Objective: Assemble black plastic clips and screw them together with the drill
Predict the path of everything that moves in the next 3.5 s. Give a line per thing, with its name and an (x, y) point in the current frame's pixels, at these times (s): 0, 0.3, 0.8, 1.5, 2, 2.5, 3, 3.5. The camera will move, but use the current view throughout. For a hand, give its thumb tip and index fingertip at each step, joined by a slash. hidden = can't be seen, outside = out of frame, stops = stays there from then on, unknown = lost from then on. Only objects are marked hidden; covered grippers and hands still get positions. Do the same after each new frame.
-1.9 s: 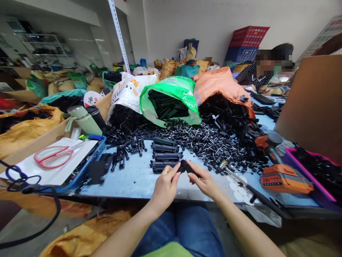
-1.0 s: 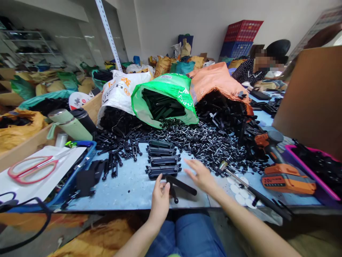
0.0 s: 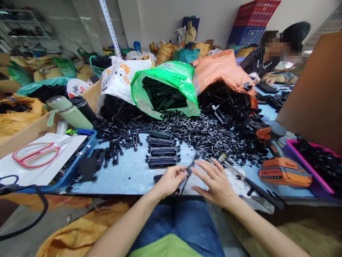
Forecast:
black hinged plastic clip: (162, 178) (171, 178) (172, 178) (182, 178) (182, 178) (182, 178) (182, 178) (176, 178)
black plastic clip bracket: (188, 173) (191, 188) (197, 184) (201, 186) stops
left hand: (197, 175)/(198, 170) (191, 179)/(192, 172) (195, 193)/(191, 177) (204, 149)/(202, 148) (179, 158)/(183, 158) unknown
right hand: (201, 187)/(198, 174) (205, 191)/(206, 184) (206, 189)/(209, 186) (213, 185)/(213, 180) (211, 155)/(208, 153) (209, 162)/(206, 159) (211, 169)/(210, 165) (204, 182)/(198, 179)

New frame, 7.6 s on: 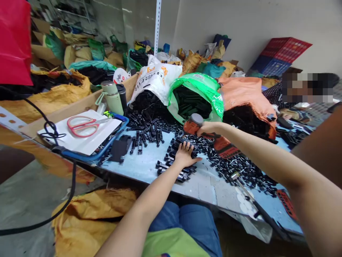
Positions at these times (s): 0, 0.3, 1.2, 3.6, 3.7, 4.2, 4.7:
orange cordless drill: (209, 135) (199, 128) (191, 140) (219, 146) (218, 147) (216, 156) (217, 169)
left hand: (209, 161)/(201, 148) (208, 160)/(200, 147) (205, 173)/(196, 156) (196, 151)/(196, 143) (198, 153)/(196, 144) (201, 179)/(196, 159) (195, 190)/(195, 167)
right hand: (206, 138)/(207, 136) (197, 133)/(198, 133) (194, 149)/(195, 148) (218, 153)/(218, 152) unknown

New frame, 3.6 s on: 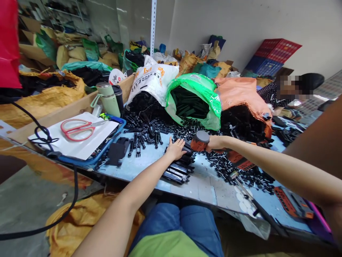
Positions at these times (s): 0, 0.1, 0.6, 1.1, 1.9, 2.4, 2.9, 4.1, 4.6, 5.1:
orange cordless drill: (218, 147) (218, 149) (216, 157) (217, 170) (253, 197) (274, 191) (292, 185) stops
batch of assembled black clips: (179, 164) (179, 164) (175, 158) (174, 160) (184, 160) (193, 159) (188, 158) (142, 220) (91, 253) (112, 238)
yellow woven sack: (83, 223) (83, 223) (83, 223) (83, 223) (83, 223) (83, 223) (83, 223) (83, 223) (83, 223) (104, 217)
left hand: (195, 152)/(195, 144) (196, 154)/(195, 145) (200, 180)/(195, 160) (195, 191)/(194, 168) (196, 190)/(197, 168) (201, 189)/(203, 169) (176, 173)/(175, 170) (139, 214)/(148, 204) unknown

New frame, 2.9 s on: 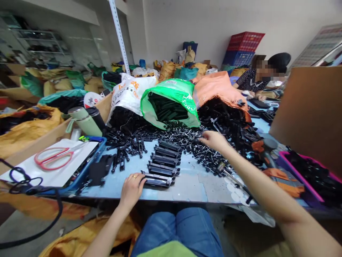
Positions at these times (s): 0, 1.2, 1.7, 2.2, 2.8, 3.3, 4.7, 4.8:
batch of assembled black clips: (163, 163) (112, 239) outside outside hidden hidden hidden hidden
yellow woven sack: (102, 239) (102, 239) (102, 239) (101, 236) (100, 231) stops
left hand: (152, 181)/(153, 179) (114, 233)/(126, 221) unknown
right hand: (210, 143)/(213, 140) (119, 236)/(118, 206) outside (107, 250)/(109, 235) (158, 175)/(157, 173) (172, 120)/(168, 113) (183, 170)/(180, 163) (180, 175)/(176, 166)

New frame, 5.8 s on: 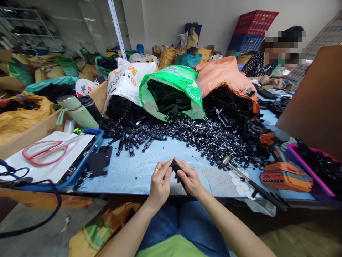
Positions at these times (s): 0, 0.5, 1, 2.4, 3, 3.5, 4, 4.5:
long black plastic bar: (180, 176) (191, 173) (193, 170) (224, 160) (224, 160) (224, 160) (224, 160) (211, 160)
black plastic clip arm: (170, 166) (182, 164) (178, 170) outside outside outside hidden hidden
left hand: (179, 171)/(182, 161) (190, 174)/(189, 163) (176, 180)/(183, 172) (202, 191)/(203, 177) (202, 198)/(203, 190) (204, 201)/(206, 195) (194, 182)/(194, 177) (160, 146)/(157, 144)
right hand: (186, 174)/(182, 161) (198, 163)/(194, 153) (201, 180)/(193, 167) outside unknown

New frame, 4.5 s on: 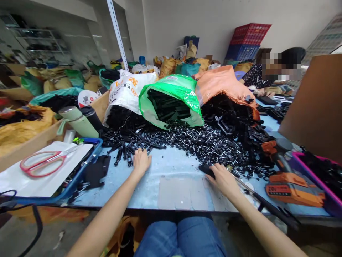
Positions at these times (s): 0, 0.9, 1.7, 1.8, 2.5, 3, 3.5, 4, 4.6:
long black plastic bar: (209, 171) (182, 174) (188, 179) (190, 180) (186, 180) (203, 167) stops
black plastic clip arm: (148, 152) (168, 174) (174, 169) (176, 169) (166, 174) (164, 193) (159, 204) (164, 189) (152, 186)
left hand: (158, 156)/(155, 154) (179, 176)/(181, 167) (180, 179)/(181, 167) (179, 181)/(183, 169) (169, 181)/(172, 172) (173, 200)/(170, 208) (167, 207)/(165, 213) (137, 162)/(132, 165) (164, 191)/(164, 184)
right hand: (215, 176)/(218, 174) (186, 179)/(182, 166) (192, 172)/(189, 159) (192, 173)/(190, 160) (190, 187)/(184, 173) (177, 204)/(180, 196) (169, 205)/(177, 207) (171, 179)/(173, 175) (162, 179)/(168, 188)

